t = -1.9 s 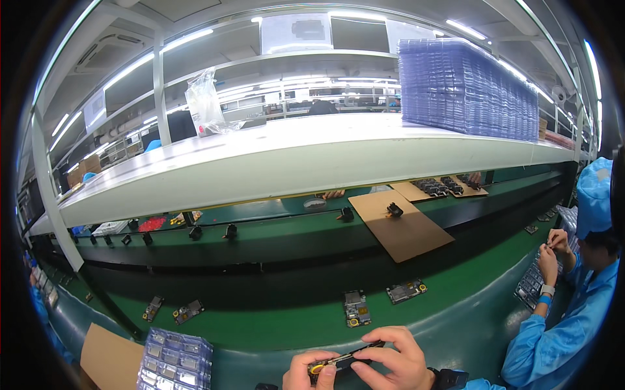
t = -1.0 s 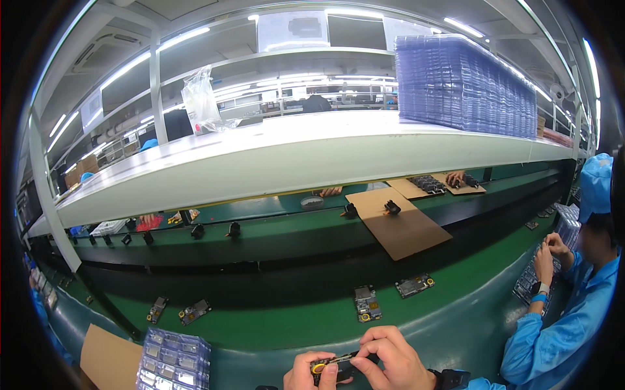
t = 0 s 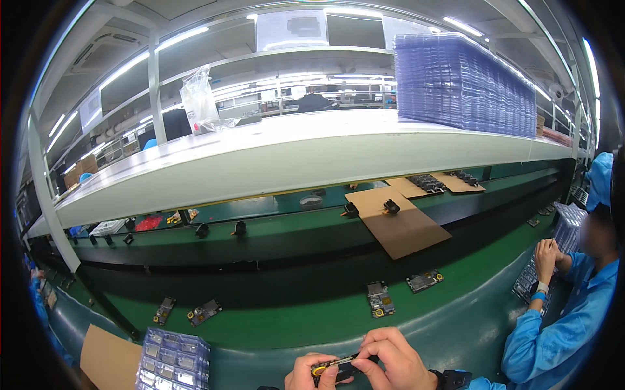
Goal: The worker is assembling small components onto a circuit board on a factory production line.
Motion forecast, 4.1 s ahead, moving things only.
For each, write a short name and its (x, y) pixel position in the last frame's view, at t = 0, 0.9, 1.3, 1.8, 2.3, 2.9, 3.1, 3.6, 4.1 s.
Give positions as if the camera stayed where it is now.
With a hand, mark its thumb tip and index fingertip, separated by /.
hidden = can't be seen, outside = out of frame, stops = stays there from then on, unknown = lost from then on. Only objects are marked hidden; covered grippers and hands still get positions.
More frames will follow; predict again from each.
black circuit board with yellow ring: (339, 369) (342, 371) (340, 373) (343, 375) (339, 378) (347, 380) (339, 377) (340, 375) (346, 379)
small silver metal shield cover: (343, 360) (345, 363) (343, 362) (343, 368) (339, 373) (345, 375) (337, 370) (339, 367) (344, 369)
left hand: (334, 367)/(332, 358) (338, 369)/(334, 361) (331, 369)/(329, 359) (326, 364)/(325, 345) (328, 370)/(325, 348) (334, 374)/(334, 359) (324, 365)/(324, 353) (328, 367)/(327, 355) (332, 368)/(334, 358)
right hand: (362, 364)/(368, 359) (361, 363)/(368, 361) (359, 369)/(360, 358) (366, 370)/(366, 359) (361, 377)/(361, 369) (355, 382)/(356, 364) (355, 373)/(356, 360) (354, 370)/(357, 362) (354, 370)/(363, 366)

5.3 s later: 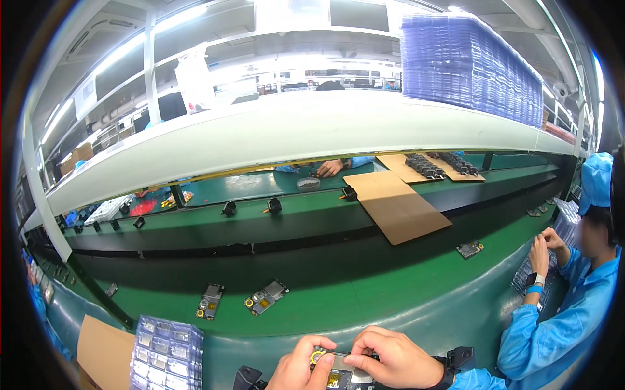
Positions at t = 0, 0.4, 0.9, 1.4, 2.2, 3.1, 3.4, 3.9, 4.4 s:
black circuit board with yellow ring: (345, 372) (342, 367) (341, 365) (341, 368) (307, 334) (315, 337) (317, 338) (341, 307) (362, 285)
left hand: (330, 357)/(332, 348) (329, 356)/(329, 345) (339, 368)/(340, 351) (342, 372)/(341, 358) (309, 337)/(314, 328) (317, 352)/(321, 331) (319, 355)/(326, 332) (304, 321)/(296, 304) (305, 321)/(304, 311)
right hand: (354, 362)/(364, 357) (348, 372)/(351, 356) (348, 368)/(347, 367) (352, 372)/(357, 369) (329, 341)/(328, 343) (320, 285)/(306, 274) (353, 327)/(353, 330) (345, 314)/(341, 314) (327, 344)/(323, 340)

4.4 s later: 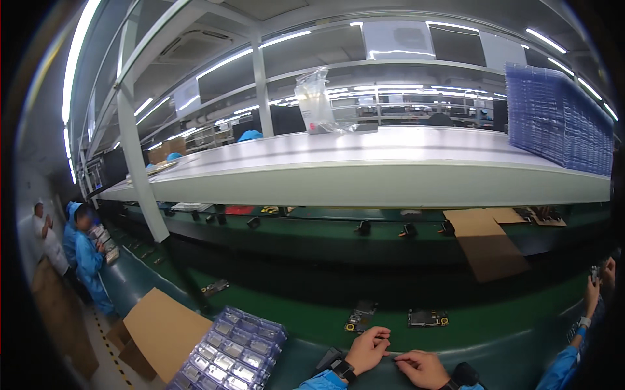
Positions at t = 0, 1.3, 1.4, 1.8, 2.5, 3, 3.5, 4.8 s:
black circuit board with yellow ring: (361, 316) (361, 316) (361, 316) (361, 316) (361, 316) (405, 313) (428, 328) (429, 343)
small silver metal shield cover: hidden hidden hidden (319, 314) hidden hidden (409, 337) (418, 369)
left hand: (388, 340)/(389, 331) (230, 318)/(222, 312) (228, 315)/(219, 309) (313, 315)/(316, 306) (384, 326)/(368, 312) (379, 328)/(372, 314) (385, 340)/(391, 327) (399, 371)/(407, 354)
right hand: (402, 363)/(400, 359) (395, 364)/(393, 360) (395, 364)/(393, 359) (393, 364)/(392, 356) (402, 348)/(404, 342) (405, 346)/(407, 340) (416, 345)/(416, 339) (426, 380)/(429, 371)

